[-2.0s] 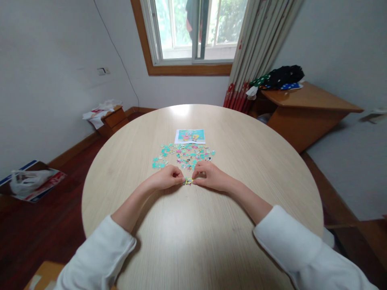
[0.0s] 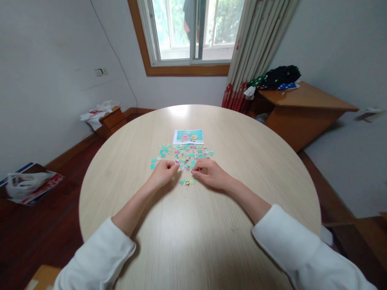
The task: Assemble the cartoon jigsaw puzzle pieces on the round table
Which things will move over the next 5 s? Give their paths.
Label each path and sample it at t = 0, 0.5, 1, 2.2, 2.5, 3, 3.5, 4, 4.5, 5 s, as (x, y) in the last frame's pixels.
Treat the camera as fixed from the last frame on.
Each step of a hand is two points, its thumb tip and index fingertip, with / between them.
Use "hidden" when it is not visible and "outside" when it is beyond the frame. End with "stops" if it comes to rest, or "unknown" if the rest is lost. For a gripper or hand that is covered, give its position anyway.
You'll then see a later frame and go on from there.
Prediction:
yellow patterned puzzle piece: hidden hidden hidden hidden hidden (204, 163) (202, 164) (200, 162) (200, 162) (196, 163)
left hand: (181, 164)/(168, 171) (172, 156)/(167, 165) (169, 159)/(169, 157) (169, 158)/(171, 157) (169, 158)/(171, 157) (169, 158)/(171, 157) (170, 158)/(172, 158) (170, 158)/(172, 158) (172, 160)/(173, 159) (176, 162)/(178, 162)
right hand: (192, 172)/(193, 177) (203, 161)/(198, 161) (210, 158)/(202, 150) (211, 161)/(204, 162) (206, 162)/(202, 162) (204, 164)/(204, 163) (202, 165)/(202, 166) (201, 161)/(199, 161) (198, 160)/(198, 156) (195, 163)/(195, 159)

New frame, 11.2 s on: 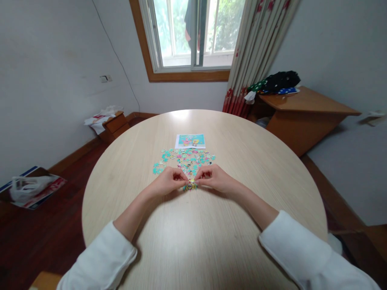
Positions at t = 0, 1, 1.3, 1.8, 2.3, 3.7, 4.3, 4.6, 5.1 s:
yellow patterned puzzle piece: (192, 182) (190, 184) (191, 186) (191, 187) (191, 192) stops
left hand: (190, 184)/(187, 186) (192, 187)/(187, 184) (192, 187)/(187, 181) (195, 188)/(185, 185) (189, 182)/(184, 179) (189, 186)/(185, 187) (192, 189)/(189, 186) (191, 190)/(189, 186) (188, 178)/(188, 181)
right hand: (193, 183)/(195, 184) (190, 186)/(193, 185) (190, 188)/(192, 187) (190, 184)/(191, 187) (190, 189)/(193, 192) (191, 189)/(194, 192) (201, 167)/(204, 172) (206, 163)/(208, 166) (206, 164)/(207, 167)

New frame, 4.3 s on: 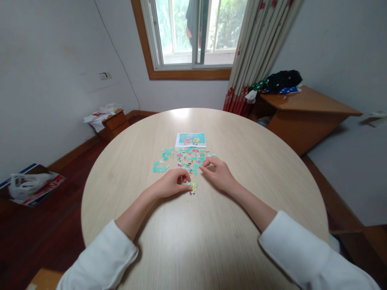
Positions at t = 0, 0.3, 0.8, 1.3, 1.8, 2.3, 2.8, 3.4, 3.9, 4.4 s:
left hand: (192, 188)/(188, 185) (190, 189)/(189, 185) (188, 177)/(188, 180) (181, 173)/(182, 173) (176, 171)/(175, 171) (179, 168)/(180, 167) (181, 174)/(184, 171) (180, 174)/(180, 172) (180, 173)/(181, 173) (178, 169)/(181, 170)
right hand: (201, 166)/(204, 171) (206, 162)/(208, 165) (205, 163)/(207, 166) (209, 165)/(205, 165) (206, 166)/(200, 167) (201, 171)/(195, 170) (202, 171)/(196, 171) (202, 171)/(196, 171) (202, 171)/(195, 171) (205, 168)/(198, 167)

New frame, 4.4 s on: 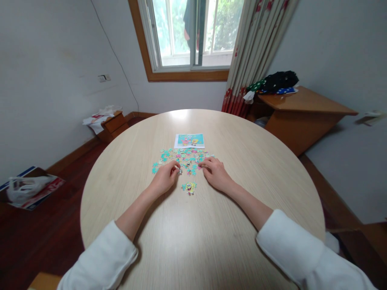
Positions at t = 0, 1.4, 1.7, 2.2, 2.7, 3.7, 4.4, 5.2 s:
white and teal puzzle piece: (180, 171) (176, 169) (176, 168) (176, 168) (175, 167) (179, 171) (181, 178) (184, 182)
teal puzzle piece: hidden (213, 156) (213, 156) (213, 156) (211, 156) (216, 159) (207, 173) (207, 175)
left hand: (177, 170)/(181, 171) (177, 171)/(179, 169) (177, 171)/(179, 169) (177, 171)/(179, 169) (176, 170)/(179, 169) (175, 170)/(180, 171) (178, 177)/(183, 173) (182, 182)/(186, 178)
right hand: (205, 168)/(198, 167) (216, 160)/(211, 155) (217, 160)/(212, 155) (214, 158)/(212, 155) (213, 158)/(211, 155) (216, 160)/(214, 156) (207, 174)/(203, 171) (207, 174)/(203, 172)

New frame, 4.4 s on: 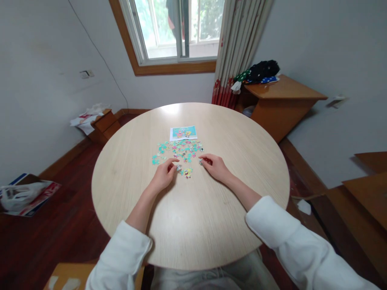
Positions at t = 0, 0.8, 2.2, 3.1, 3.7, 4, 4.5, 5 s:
left hand: (176, 167)/(180, 163) (180, 170)/(183, 167) (174, 167)/(176, 170) stops

